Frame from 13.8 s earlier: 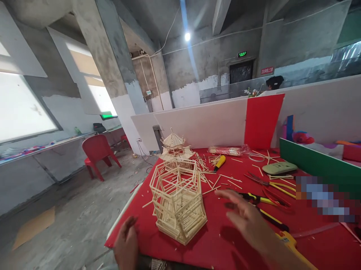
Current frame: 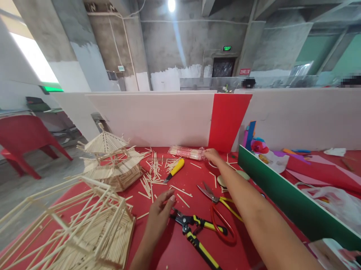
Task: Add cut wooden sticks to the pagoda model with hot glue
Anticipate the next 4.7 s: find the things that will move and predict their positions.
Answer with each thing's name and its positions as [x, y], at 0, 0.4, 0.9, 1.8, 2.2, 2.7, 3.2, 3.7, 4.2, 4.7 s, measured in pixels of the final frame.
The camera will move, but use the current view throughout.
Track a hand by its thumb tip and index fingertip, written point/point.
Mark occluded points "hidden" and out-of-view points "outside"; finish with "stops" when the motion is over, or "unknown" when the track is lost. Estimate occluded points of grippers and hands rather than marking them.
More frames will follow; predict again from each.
small bunch of wooden sticks: hidden hidden [222, 160] [169, 203] [168, 207] [163, 199] [165, 196] [166, 197] stops
left hand: [174, 196]/[174, 191] [173, 196]/[173, 191] [176, 197]/[176, 193] [160, 197]/[175, 200] [161, 201]/[177, 205] [164, 200]/[171, 203] [166, 197]/[170, 214] [168, 199]/[170, 216] [166, 199]/[170, 221] [172, 203]/[174, 212]

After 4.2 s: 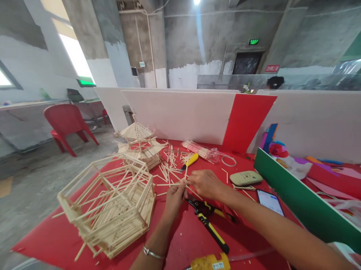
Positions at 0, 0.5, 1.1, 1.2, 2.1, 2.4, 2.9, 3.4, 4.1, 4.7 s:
small bunch of wooden sticks: [185, 180] [186, 181] [186, 182] [186, 182] [185, 181] [184, 177] [185, 178] [188, 176] [186, 173] [192, 174]
left hand: [184, 179]/[186, 198] [190, 184]/[190, 192] [189, 184]/[189, 194] [188, 185]/[189, 193] [187, 185]/[189, 186] [185, 179]/[187, 187] [188, 177]/[187, 176] [188, 177]/[187, 176] [186, 173]/[187, 179] [194, 176]/[193, 187]
right hand: [189, 182]/[193, 186] [191, 181]/[194, 186] [193, 188]/[193, 189] [193, 188]/[191, 188] [198, 184]/[196, 186] [205, 161]/[206, 165] [175, 169]/[183, 176] [196, 173]/[195, 177] [186, 179]/[189, 187] [195, 178]/[195, 185]

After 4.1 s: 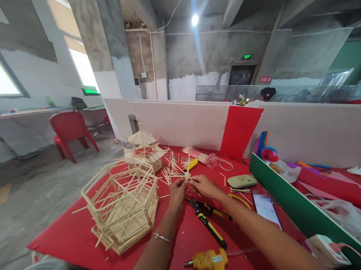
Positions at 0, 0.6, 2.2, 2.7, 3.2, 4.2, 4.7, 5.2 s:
plastic packet of wooden sticks: [199, 155] [199, 155] [199, 155] [197, 151] [194, 156] [203, 161] [192, 157] [183, 153]
small bunch of wooden sticks: [187, 175] [193, 177] [192, 170] hidden hidden hidden hidden hidden
few long wooden sticks: hidden hidden hidden hidden hidden hidden [195, 158] [191, 149]
left hand: [187, 175]/[188, 181] [195, 178]/[194, 189] [194, 173]/[192, 174] [196, 165]/[196, 165] [199, 155]/[200, 157] [199, 152]/[205, 154] unknown
right hand: [188, 181]/[190, 188] [196, 180]/[196, 186] [209, 157]/[209, 156] [204, 149]/[205, 149] [199, 153]/[200, 156] [207, 158]/[202, 156] [193, 158]/[196, 159] [197, 147]/[198, 149]

